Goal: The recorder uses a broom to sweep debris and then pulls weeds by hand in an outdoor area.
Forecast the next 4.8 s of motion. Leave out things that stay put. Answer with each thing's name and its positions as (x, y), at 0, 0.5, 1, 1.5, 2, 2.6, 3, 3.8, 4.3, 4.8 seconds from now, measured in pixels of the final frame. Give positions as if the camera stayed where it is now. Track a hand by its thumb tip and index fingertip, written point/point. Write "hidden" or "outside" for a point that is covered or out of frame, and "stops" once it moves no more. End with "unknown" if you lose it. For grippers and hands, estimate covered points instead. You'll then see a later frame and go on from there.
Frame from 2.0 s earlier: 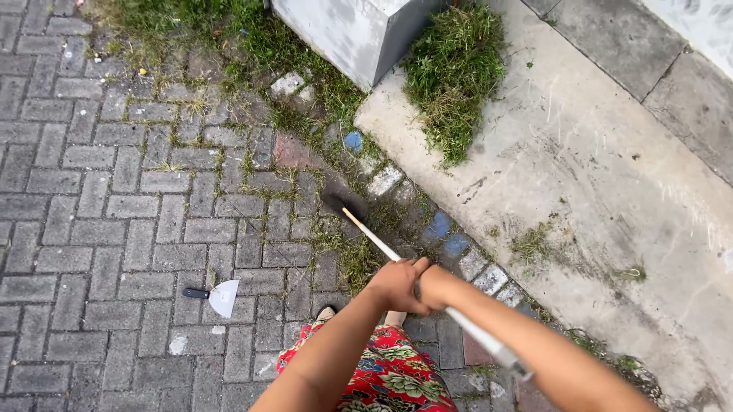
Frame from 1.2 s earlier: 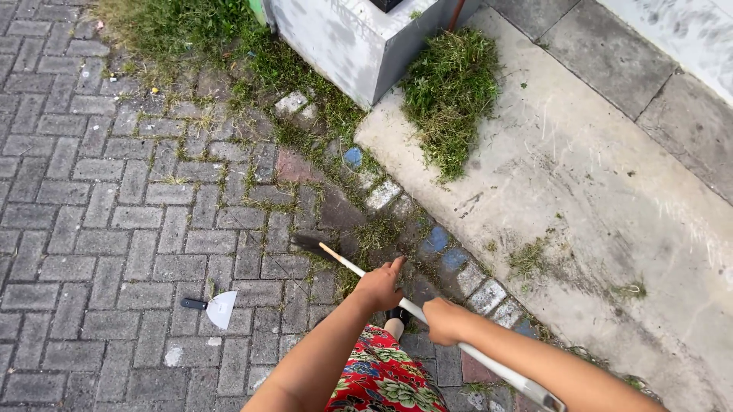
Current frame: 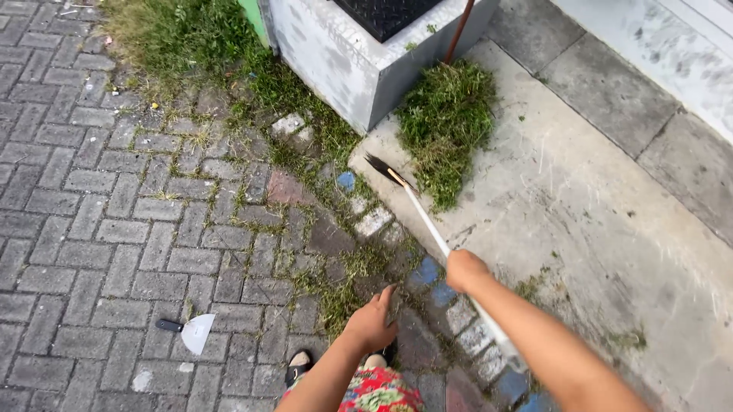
broom with white handle and black bristles: (429, 224) (416, 246) (416, 249) (405, 217) (360, 253) (354, 279) (282, 328) (369, 373) (339, 353) (246, 251)
left hand: (395, 327)/(390, 283) (386, 320)/(374, 281) (387, 322)/(377, 294) (378, 324)/(367, 298) (347, 326)/(335, 298) (331, 322)/(329, 295) (305, 336)/(306, 320) (378, 397)/(374, 374) (347, 377)/(359, 348) (280, 277)/(277, 251)
right hand: (459, 278)/(457, 269) (475, 293)/(469, 287) (439, 289)/(439, 288) (467, 271)/(460, 257) (408, 293)/(404, 284) (392, 327)/(393, 319) (313, 352)/(313, 358) outside (374, 398)/(373, 397) (271, 320)/(269, 314)

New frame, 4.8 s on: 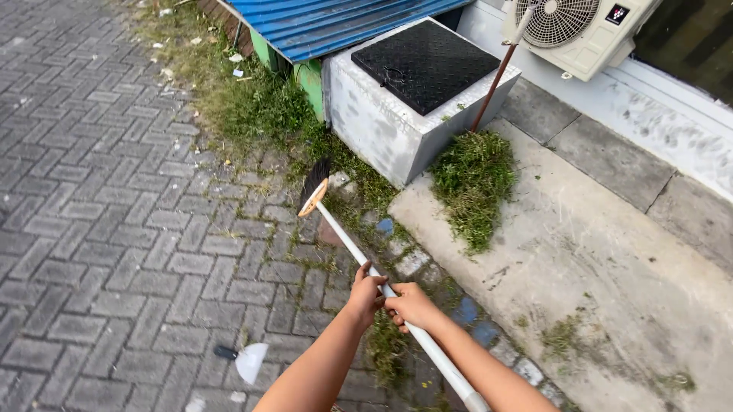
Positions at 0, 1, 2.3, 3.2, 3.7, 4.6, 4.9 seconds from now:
broom with white handle and black bristles: (357, 254) (398, 123) (433, 75) (437, 91) (430, 106) (433, 87) (433, 87)
left hand: (382, 276)/(373, 259) (419, 182)/(418, 179) (443, 137)/(448, 127) (441, 141)/(442, 127) (448, 143)/(442, 132) (410, 79)/(430, 86) (353, 72)/(377, 80)
right hand: (385, 305)/(381, 302) (423, 190)/(423, 164) (463, 142)/(462, 122) (472, 147)/(469, 135) (459, 166)/(465, 155) (436, 75)/(443, 70) (373, 97)/(385, 90)

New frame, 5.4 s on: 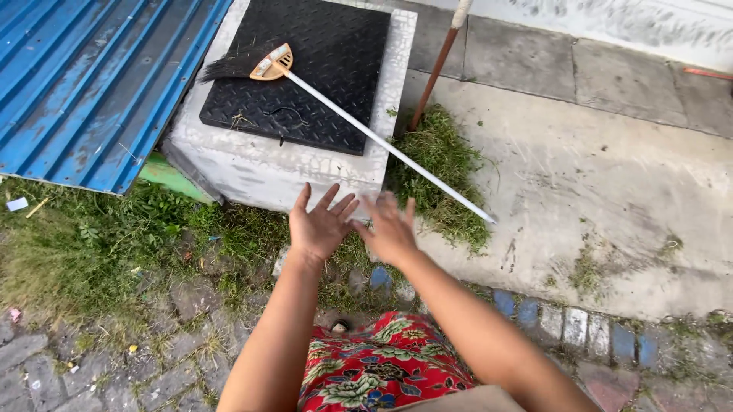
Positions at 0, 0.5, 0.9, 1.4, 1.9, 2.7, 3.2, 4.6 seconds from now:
left hand: (306, 188)/(340, 185) (320, 204)/(354, 195) (365, 203)/(388, 203) (392, 221)/(407, 228) (356, 211)/(360, 225) (379, 257)/(377, 254) (387, 257)/(382, 254) (391, 270)/(393, 266)
right hand: (352, 223)/(360, 192) (363, 246)/(365, 219) (387, 254)/(378, 209) (406, 263)/(403, 223) (467, 240)/(469, 221) (500, 270)/(510, 244) (476, 307)/(493, 277) (401, 276)/(402, 273)

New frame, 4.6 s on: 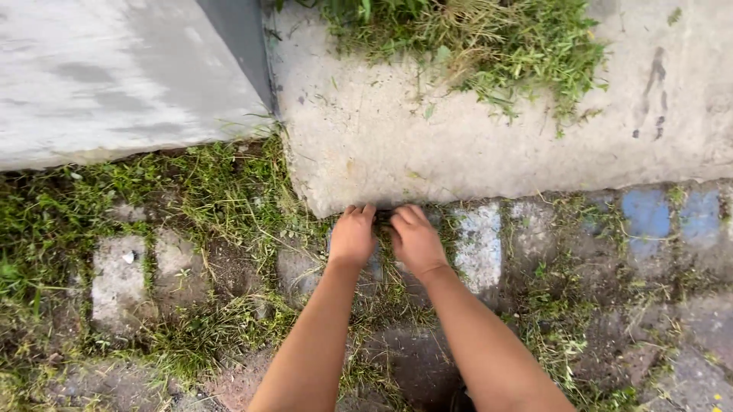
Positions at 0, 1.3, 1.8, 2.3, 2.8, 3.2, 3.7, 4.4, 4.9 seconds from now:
small tuft of weeds: hidden hidden (425, 211) (451, 251) (414, 249) (434, 232) (539, 125) hidden hidden
left hand: (368, 223)/(368, 214) (373, 234)/(361, 227) (412, 258)/(388, 259) (404, 270)/(392, 261) (417, 238)/(414, 244) (408, 243)/(410, 230) (423, 210)/(421, 203) (479, 258)/(480, 237) (424, 324)/(405, 301)
right hand: (393, 230)/(393, 222) (396, 222)/(408, 216) (424, 209)/(422, 217) (445, 240)/(448, 250) (409, 228)/(401, 231) (436, 228)/(441, 239) (547, 122)/(555, 135) (509, 275)/(512, 241) (463, 336)/(466, 291)

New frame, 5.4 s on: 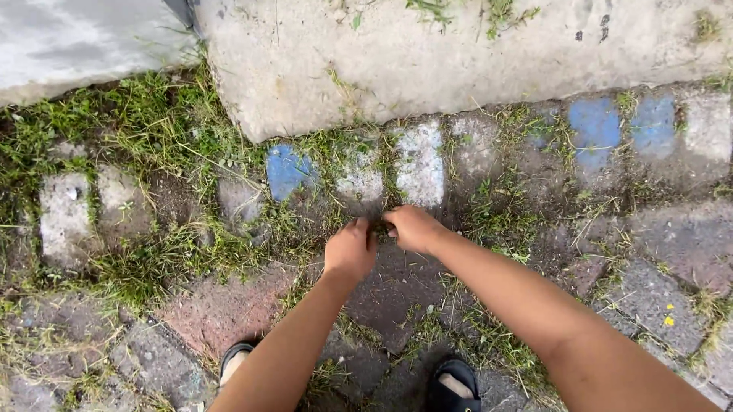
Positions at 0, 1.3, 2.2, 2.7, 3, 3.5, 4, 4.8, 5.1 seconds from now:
left hand: (369, 236)/(363, 233) (385, 222)/(385, 216) (370, 176)/(368, 171) (376, 183)/(386, 164) (365, 175)/(368, 169) (351, 177)/(337, 140) (364, 188)/(340, 140) (365, 196)/(340, 140) (358, 194)/(339, 140)
right hand: (397, 235)/(394, 231) (426, 233)/(417, 222) (474, 171)/(469, 164) (433, 162)/(431, 146) (402, 165)/(391, 131) (383, 138)/(383, 128) (389, 150)/(390, 149) (381, 157)/(381, 130) (379, 146)/(389, 137)

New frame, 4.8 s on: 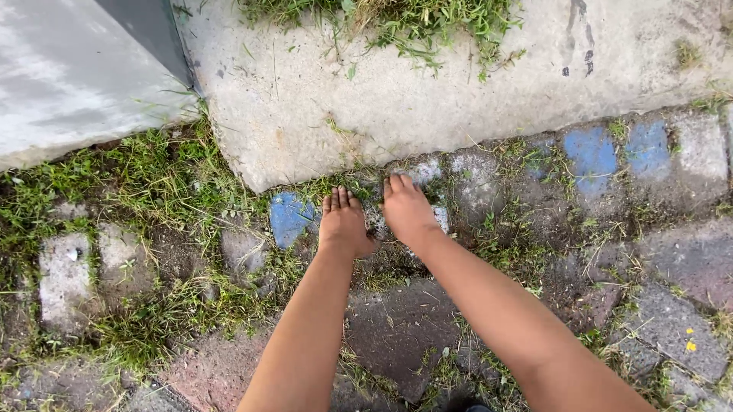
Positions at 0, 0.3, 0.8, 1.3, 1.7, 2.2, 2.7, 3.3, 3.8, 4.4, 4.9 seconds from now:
left hand: (375, 243)/(347, 189) (368, 241)/(347, 190) (367, 241)/(346, 191) (369, 242)/(346, 190) (367, 250)/(349, 196) (377, 237)/(357, 190) (376, 245)/(356, 192) (375, 242)/(357, 190) (388, 252)/(377, 252) (400, 252)/(397, 239) (442, 289)/(444, 270)
right hand: (388, 203)/(387, 178) (385, 193)/(395, 183) (385, 198)/(389, 198) (394, 199)/(397, 205) (389, 197)/(397, 209) (436, 227)/(423, 220) (411, 211)/(440, 213) (431, 217)/(430, 224) (391, 251)/(415, 259) (446, 185)/(440, 187) (465, 293)/(466, 275)

